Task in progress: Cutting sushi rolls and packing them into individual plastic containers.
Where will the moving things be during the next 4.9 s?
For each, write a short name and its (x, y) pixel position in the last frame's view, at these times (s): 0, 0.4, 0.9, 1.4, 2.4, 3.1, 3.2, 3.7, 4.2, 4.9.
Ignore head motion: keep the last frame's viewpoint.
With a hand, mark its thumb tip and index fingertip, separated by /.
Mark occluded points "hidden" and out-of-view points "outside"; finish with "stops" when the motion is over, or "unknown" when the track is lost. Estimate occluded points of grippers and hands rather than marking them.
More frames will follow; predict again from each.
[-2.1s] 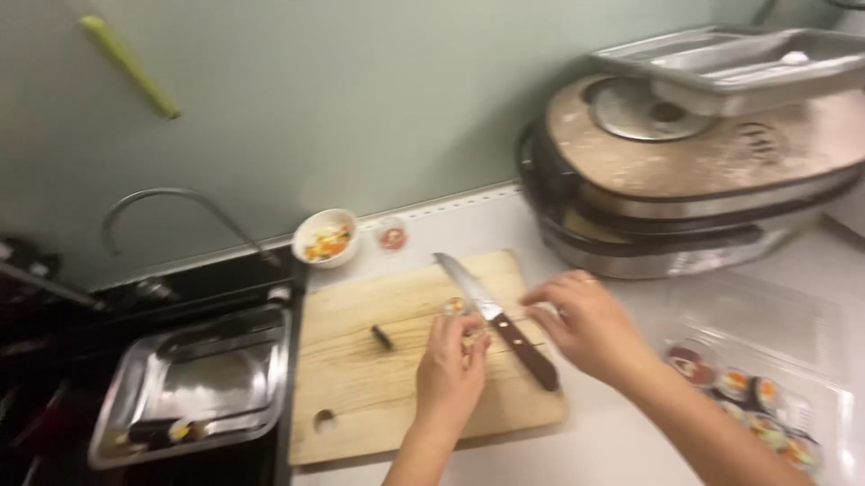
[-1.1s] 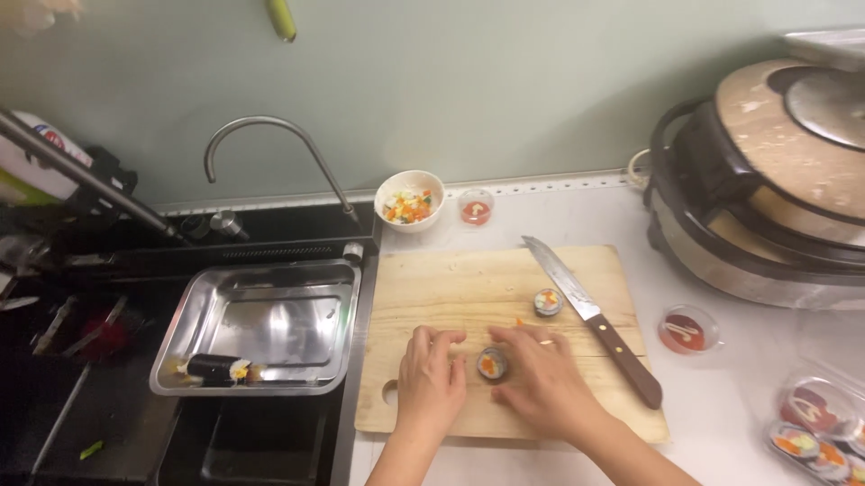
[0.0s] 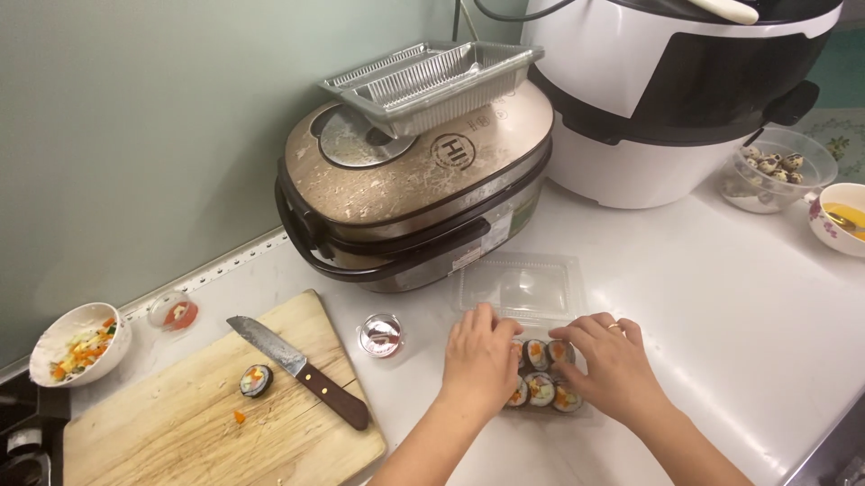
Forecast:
clear plastic clamshell container of sushi: (532, 367) (525, 368) (510, 363) (673, 361) outside outside outside outside outside outside
sushi slice: (560, 352) (557, 357) outside stops
left hand: (508, 347)/(514, 331) (489, 342)/(490, 323) (452, 361)/(449, 366) (632, 334)/(622, 346) outside outside outside outside outside outside
right hand: (560, 369)/(556, 337) (560, 364)/(560, 338) (593, 333)/(589, 328) outside outside outside outside outside outside outside

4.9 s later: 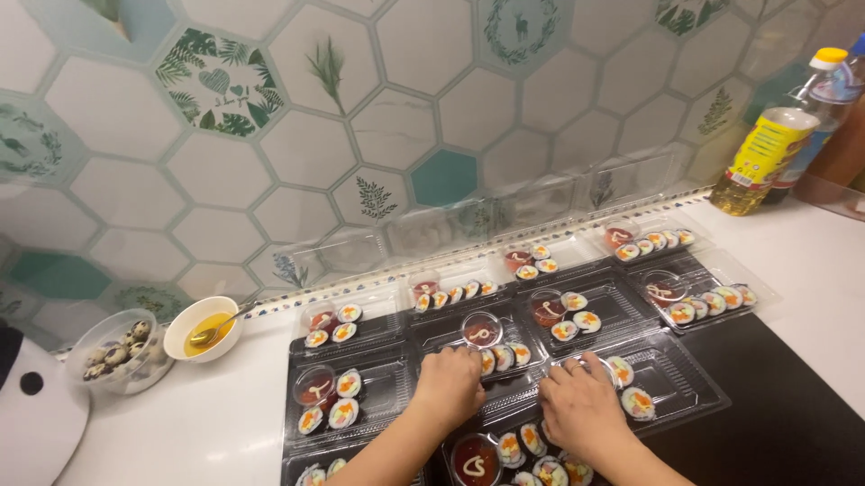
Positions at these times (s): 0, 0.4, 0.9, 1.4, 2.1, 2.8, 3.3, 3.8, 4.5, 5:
clear plastic clamshell container of sushi: (516, 450) (516, 453) (516, 457) (509, 438) (511, 430) (504, 426) stops
left hand: (470, 385)/(466, 368) (472, 390)/(466, 375) (471, 389)/(465, 375) (472, 390)/(463, 374) (468, 391)/(460, 361) (480, 371)/(478, 361) (541, 352)/(538, 340) (559, 335)/(549, 335) stops
right hand: (548, 398)/(552, 396) (547, 394)/(549, 388) (541, 399)/(550, 392) (531, 386)/(541, 380) (537, 375)/(544, 371) (602, 315)/(598, 315) (572, 290)/(588, 323) (581, 301)/(586, 307) (579, 311)/(580, 284) (579, 302)/(583, 298)

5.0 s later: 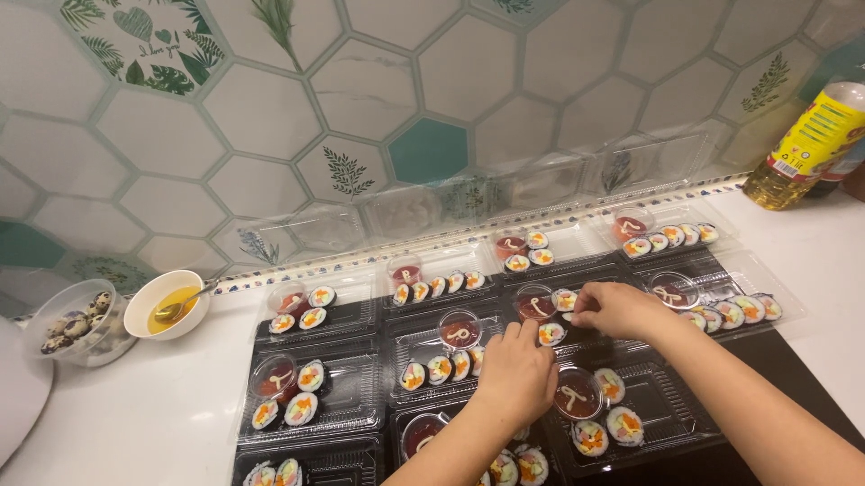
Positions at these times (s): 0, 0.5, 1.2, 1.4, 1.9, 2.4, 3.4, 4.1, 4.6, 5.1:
left hand: (551, 367)/(537, 370) (550, 364)/(538, 368) (553, 364)/(541, 366) (553, 366)/(541, 368) (545, 391)/(535, 379) (537, 394)/(540, 384) (376, 417)/(369, 407) (374, 436)/(361, 409) (363, 419)/(360, 395) (390, 395)/(392, 366)
right hand: (578, 322)/(585, 317) (582, 318)/(581, 322) (572, 331)/(583, 311) (571, 333)/(579, 318) (633, 337)/(634, 332) (646, 367)/(644, 355) (498, 393)/(503, 383) (491, 405)/(496, 369) outside/(449, 448) outside/(452, 456)

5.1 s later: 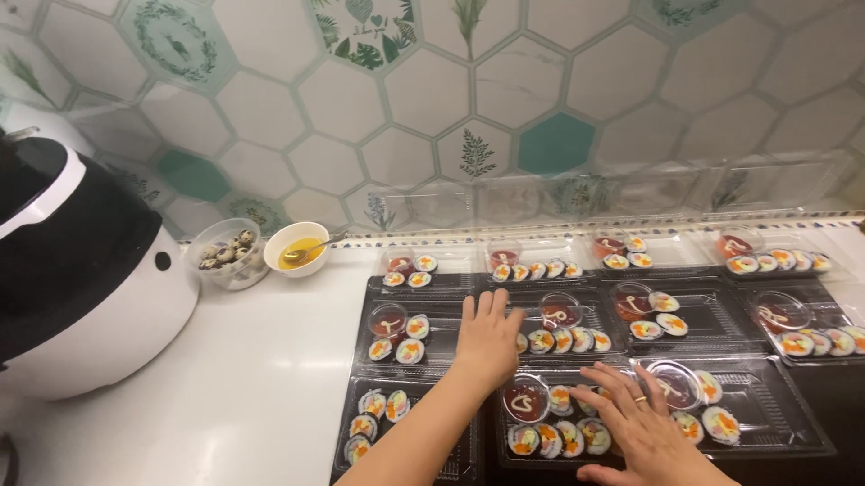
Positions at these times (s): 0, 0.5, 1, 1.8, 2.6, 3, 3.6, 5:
left hand: (508, 342)/(512, 318) (329, 390)/(318, 395) (332, 410)/(318, 429) (338, 398)/(328, 403) outside outside unknown
right hand: (577, 473)/(571, 392) (472, 424)/(469, 382) (438, 382)/(438, 370) (443, 392)/(437, 377) outside outside outside outside

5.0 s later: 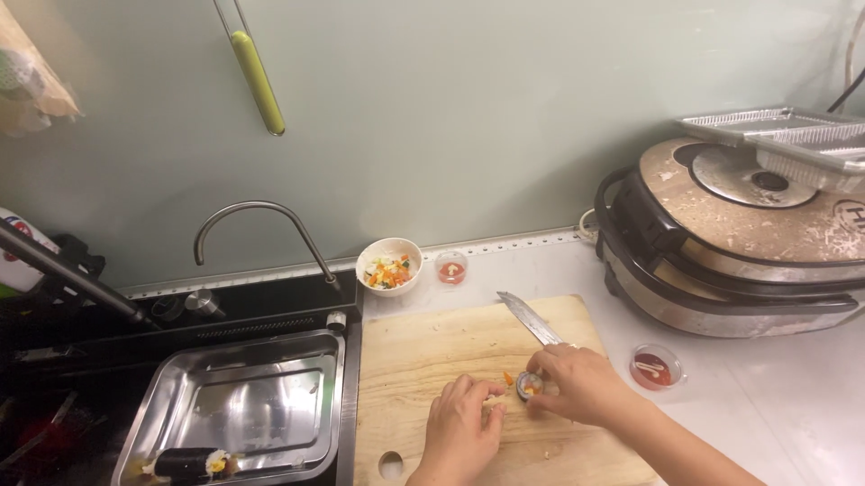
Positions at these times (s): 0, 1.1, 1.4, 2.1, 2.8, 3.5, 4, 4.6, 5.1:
sushi slice: (528, 386) (523, 383) (516, 388) (585, 380) outside outside outside outside hidden
left hand: (498, 409)/(501, 393) (484, 414)/(493, 393) (490, 410)/(490, 410) (569, 403)/(566, 400) outside outside outside outside outside
right hand: (533, 407)/(536, 373) (539, 400)/(519, 361) (533, 401)/(515, 369) (603, 379)/(581, 365) outside outside outside outside outside

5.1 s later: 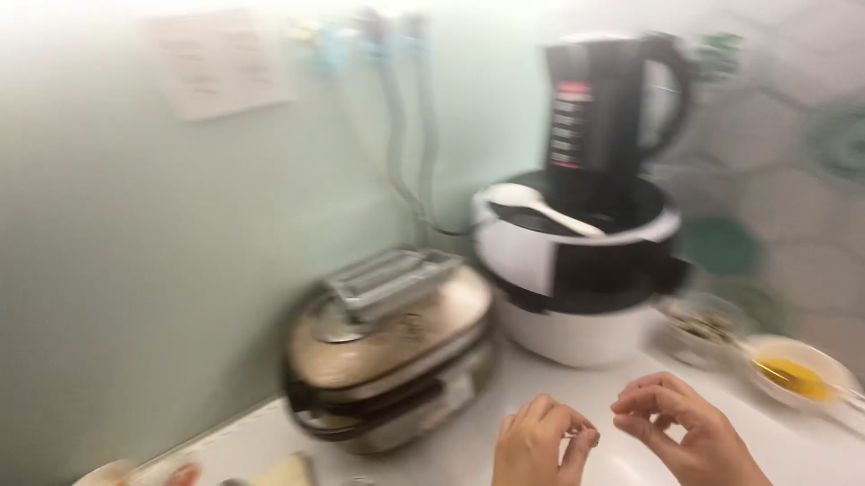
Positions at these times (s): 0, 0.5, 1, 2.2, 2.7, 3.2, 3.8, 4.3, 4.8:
stack of empty clear plastic containers: (392, 281) (391, 276) (388, 281) hidden hidden (311, 295) stops
left hand: (587, 440)/(587, 442) (354, 390)/(356, 395) (375, 396)/(381, 386) outside outside outside outside outside outside
right hand: (623, 428)/(619, 420) (392, 285)/(388, 281) (398, 284)/(393, 286) outside outside outside outside outside outside

